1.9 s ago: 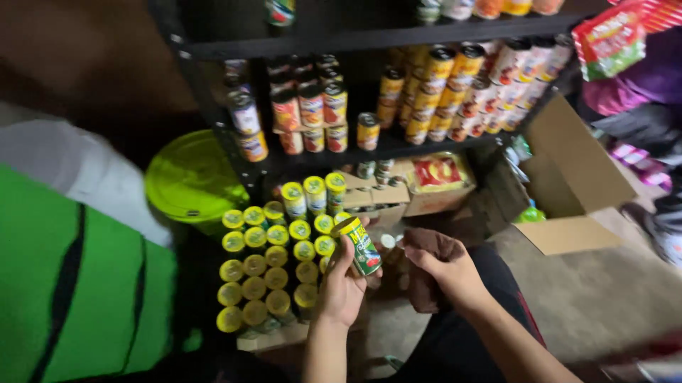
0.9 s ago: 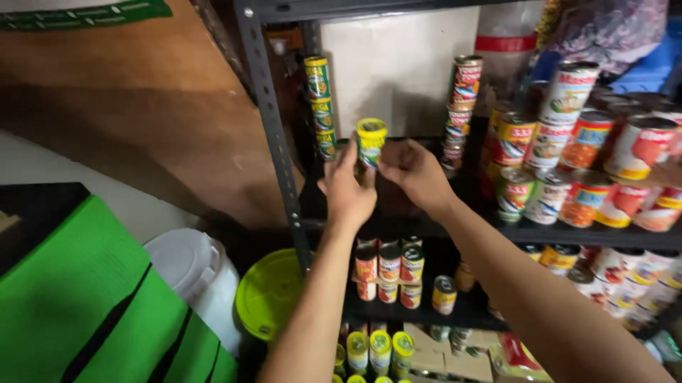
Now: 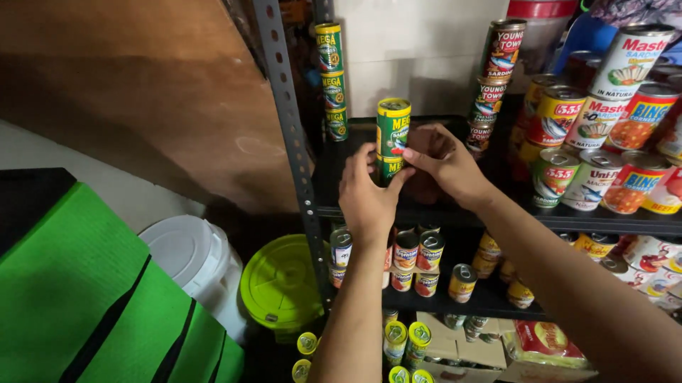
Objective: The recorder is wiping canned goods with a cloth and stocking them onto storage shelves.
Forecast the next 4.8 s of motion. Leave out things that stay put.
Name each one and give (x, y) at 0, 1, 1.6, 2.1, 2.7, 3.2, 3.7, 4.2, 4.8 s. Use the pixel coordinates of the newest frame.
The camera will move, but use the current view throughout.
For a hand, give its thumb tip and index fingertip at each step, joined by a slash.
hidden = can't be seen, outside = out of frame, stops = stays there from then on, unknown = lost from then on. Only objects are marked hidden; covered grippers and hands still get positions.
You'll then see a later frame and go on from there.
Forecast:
brown cloth: (424, 165) (473, 239) outside (474, 382) outside outside outside outside (458, 381)
left hand: (411, 170)/(374, 146) (408, 168)/(356, 136) (448, 306)/(448, 296) outside outside outside outside outside/(431, 381) outside/(432, 382)
right hand: (407, 153)/(411, 137) (486, 202)/(479, 189) (510, 357)/(498, 356) (500, 356)/(496, 358) (491, 375)/(485, 368) (490, 375)/(479, 376) outside outside/(457, 372) outside/(457, 366)

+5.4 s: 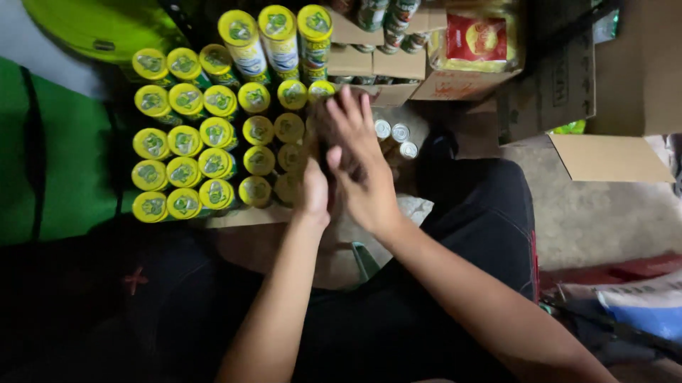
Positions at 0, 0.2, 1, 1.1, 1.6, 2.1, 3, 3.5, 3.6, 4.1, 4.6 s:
brown cloth: (328, 133) (309, 166) (305, 143) (322, 120) (317, 105) (316, 113) (330, 189) (349, 169) (359, 161) (371, 136) (395, 161)
green Mega sardine can with yellow lid: (322, 122) (311, 111) (298, 117) (307, 124) (310, 136) (309, 149) (299, 129) (297, 119) (301, 119) (312, 117) (321, 127)
left hand: (314, 146)/(329, 128) (287, 105)/(316, 106) (288, 123)/(293, 106) (307, 130)/(303, 110) (298, 130)/(311, 112) (295, 135)/(317, 124) (256, 113)/(291, 103) (303, 122)/(311, 108) (306, 124)/(314, 106) (321, 126)/(325, 114) (348, 141)/(323, 93)
right hand: (331, 152)/(331, 103) (319, 201)/(306, 156) (310, 178)/(305, 132) (313, 140)/(324, 90) (311, 141)/(317, 80) (315, 148)/(309, 87) (340, 171)/(342, 139) (332, 166)/(339, 149) (341, 159)/(350, 142) (348, 130)/(355, 119) (392, 140)/(394, 122)

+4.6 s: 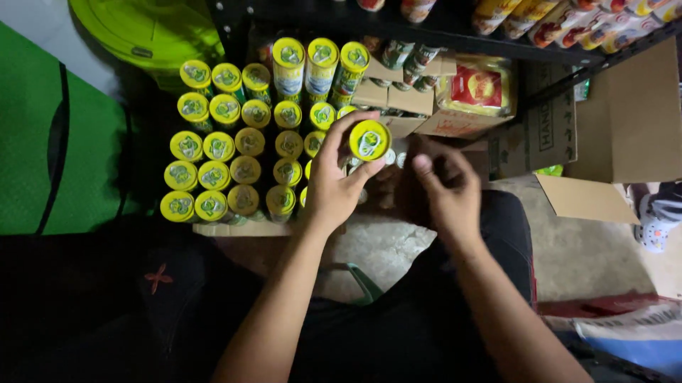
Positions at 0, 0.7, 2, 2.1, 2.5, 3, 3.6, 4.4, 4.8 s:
brown cloth: (418, 181) (393, 175) (430, 182) (432, 181) (438, 183) outside hidden outside outside
green Mega sardine can with yellow lid: (369, 143) (373, 164) (384, 147) (387, 146) (403, 139) outside hidden hidden hidden
left hand: (385, 158)/(368, 112) (370, 177)/(380, 133) (392, 165)/(359, 106) (385, 160)/(364, 115) (397, 160)/(382, 119) outside unknown
right hand: (417, 162)/(419, 146) (391, 186)/(375, 148) (415, 166)/(421, 140) (417, 161)/(422, 143) (419, 169)/(424, 143) outside unknown

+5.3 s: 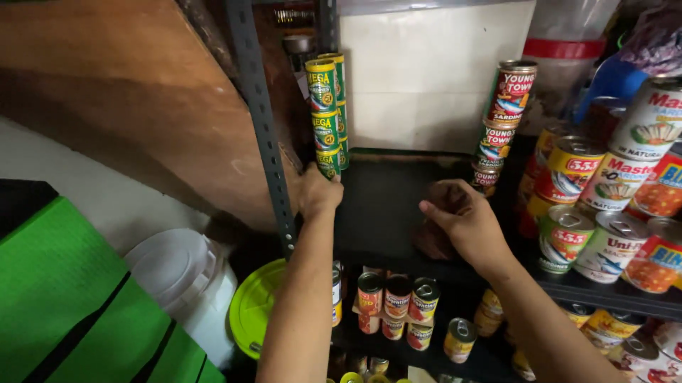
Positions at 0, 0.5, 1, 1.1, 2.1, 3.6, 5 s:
brown cloth: (440, 221) (437, 219) (437, 219) (437, 218) (434, 216) (464, 244) outside
green Mega sardine can with yellow lid: (326, 129) (324, 128) (325, 128) (325, 127) (323, 127) (336, 152) hidden
green Mega sardine can with yellow lid: (329, 162) (328, 161) (329, 161) (327, 160) (327, 156) (340, 189) hidden
left hand: (336, 178)/(316, 168) (335, 177)/(315, 169) (338, 177)/(317, 165) (337, 177)/(315, 166) (341, 172)/(320, 163) (388, 348)/(379, 293) outside
right hand: (424, 203)/(431, 192) (421, 203)/(428, 192) (422, 203)/(429, 192) (422, 201)/(428, 192) (418, 201)/(426, 192) (452, 235)/(471, 215) outside

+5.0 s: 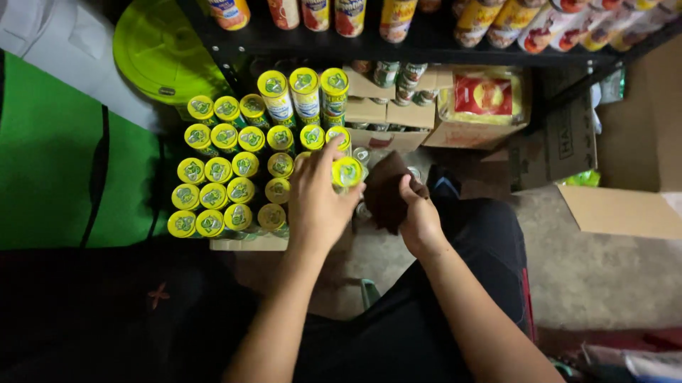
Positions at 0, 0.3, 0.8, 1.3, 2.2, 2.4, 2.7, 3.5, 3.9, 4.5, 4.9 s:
brown cloth: (388, 191) (380, 220) (329, 219) (314, 230) (310, 214) (311, 237) (314, 224) (358, 231) (368, 265) (387, 249) (376, 256)
green Mega sardine can with yellow lid: (346, 176) (351, 197) (333, 195) (317, 196) (312, 201) (311, 202) (324, 190) (335, 213) (344, 217) (345, 209) (329, 206)
left hand: (358, 189)/(339, 136) (350, 195)/(329, 176) (328, 201)/(345, 184) (309, 201)/(333, 184) (312, 200)/(326, 187) (283, 200)/(334, 210) (322, 211)/(332, 185) (339, 201)/(341, 189) (321, 202)/(350, 194) (347, 216)/(341, 187) (315, 208)/(341, 191)
right hand: (406, 180)/(397, 177) (386, 202)/(370, 193) (329, 244)/(327, 206) (309, 264)/(304, 221) (317, 234)/(310, 194) (336, 271)/(308, 230) (313, 257)/(303, 217) (358, 219)/(355, 186) (370, 239)/(359, 226) (382, 224)/(382, 203) (356, 258)/(354, 234)

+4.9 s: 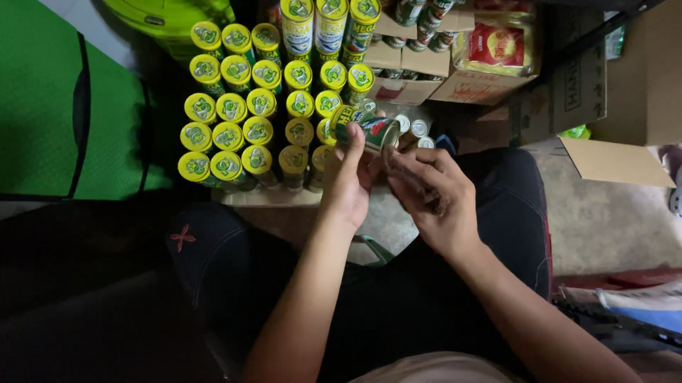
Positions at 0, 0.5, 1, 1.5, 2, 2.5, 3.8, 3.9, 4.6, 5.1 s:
brown cloth: (418, 181) (420, 175) (422, 170) (415, 195) (462, 166) (420, 157) (411, 171) (420, 156) (406, 177) (441, 165)
green Mega sardine can with yellow lid: (364, 129) (370, 132) (371, 137) (370, 136) (385, 138) (384, 143) (376, 139) (381, 143) (372, 143) (370, 130)
left hand: (353, 127)/(376, 116) (362, 133)/(371, 115) (365, 137)/(377, 133) (364, 136)/(377, 124) (397, 157)/(385, 108) (394, 169)/(394, 114) (369, 157)/(372, 108) (381, 160)/(379, 114) (374, 158)/(378, 114) (397, 142)/(360, 105)
right hand: (393, 184)/(397, 156) (401, 160)/(410, 157) (401, 153)/(413, 148) (400, 169)/(399, 169) (449, 147)/(453, 130) (404, 155)/(408, 126) (396, 171)/(397, 144) (406, 148)/(406, 122) (398, 152)/(400, 141) (431, 163)/(439, 144)

